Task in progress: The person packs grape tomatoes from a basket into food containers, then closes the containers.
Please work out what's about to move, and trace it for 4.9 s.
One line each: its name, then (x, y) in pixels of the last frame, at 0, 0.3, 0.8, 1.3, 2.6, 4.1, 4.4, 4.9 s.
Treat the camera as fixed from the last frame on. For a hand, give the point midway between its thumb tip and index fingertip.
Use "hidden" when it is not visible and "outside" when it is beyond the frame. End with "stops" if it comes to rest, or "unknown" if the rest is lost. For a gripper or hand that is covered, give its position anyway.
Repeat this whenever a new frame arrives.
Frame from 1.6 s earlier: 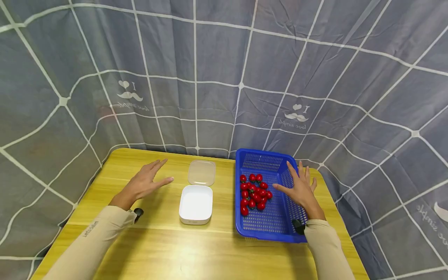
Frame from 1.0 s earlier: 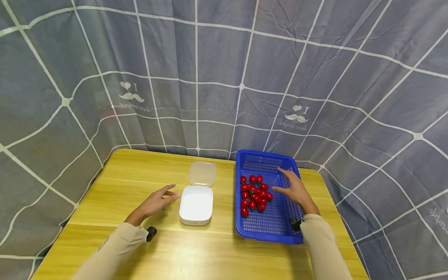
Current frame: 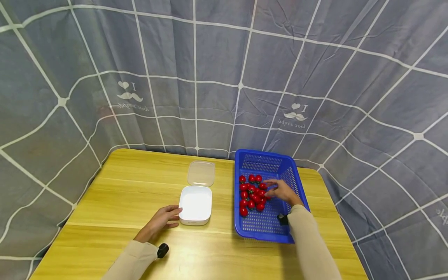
red grape tomato: (261, 193) (261, 193) (259, 193) (259, 194) (245, 182) (194, 199) (189, 204) (185, 214)
right hand: (262, 189) (260, 194) (256, 196) (257, 195) (242, 183) (191, 202) (186, 207) (183, 210)

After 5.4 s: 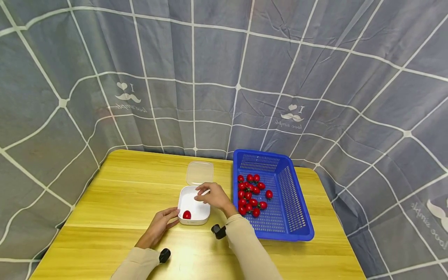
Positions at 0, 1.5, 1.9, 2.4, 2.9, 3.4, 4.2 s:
red grape tomato: (242, 187) (242, 187) (242, 187) (242, 188) (241, 188) (240, 185) (239, 177)
right hand: (192, 195) (242, 181) (240, 187) (239, 189) (237, 190) (237, 186) (234, 176)

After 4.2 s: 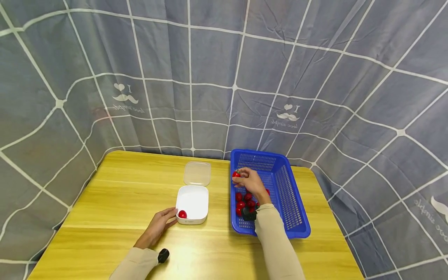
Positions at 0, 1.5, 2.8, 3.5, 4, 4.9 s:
red grape tomato: (236, 176) (191, 196) (182, 203) stops
right hand: (232, 175) (186, 196) (197, 187) (226, 176) (238, 185) (235, 197)

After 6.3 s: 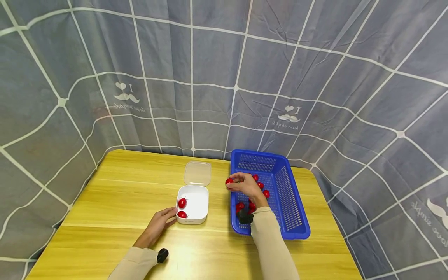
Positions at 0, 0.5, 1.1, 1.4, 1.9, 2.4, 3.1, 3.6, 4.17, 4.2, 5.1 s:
red grape tomato: (230, 182) (213, 189) (192, 203) (189, 208) stops
red grape tomato: (241, 214) (241, 214) (241, 214) (241, 214) (241, 214) (241, 214) (241, 214) (241, 214) (241, 214) (241, 214) (242, 224)
right hand: (225, 183) (208, 190) (187, 205) (185, 210) (185, 208) (194, 196) (227, 188) (238, 198) (238, 215) (238, 216) (236, 224)

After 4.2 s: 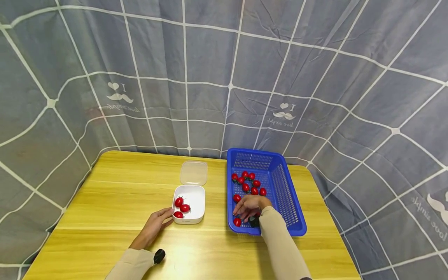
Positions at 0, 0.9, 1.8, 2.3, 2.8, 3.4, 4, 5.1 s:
red grape tomato: (237, 222) (237, 223) (232, 198) (216, 196) (201, 200) (190, 208) (187, 215) (189, 216)
right hand: (235, 215) (233, 223) (229, 196) (213, 194) (196, 199) (183, 209) (182, 214) (218, 192)

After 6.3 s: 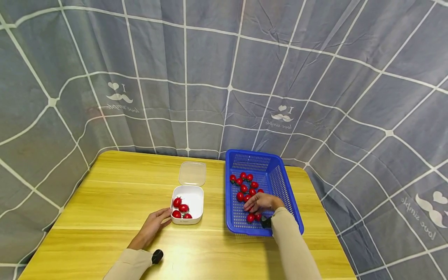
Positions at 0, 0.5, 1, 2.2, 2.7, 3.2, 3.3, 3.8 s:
red grape tomato: (251, 219) (247, 225) (246, 225) (237, 204) (234, 195) (219, 193) (214, 194) (200, 198)
right hand: (247, 211) (244, 220) (241, 226) (233, 202) (231, 193) (215, 191) (211, 192) (196, 198)

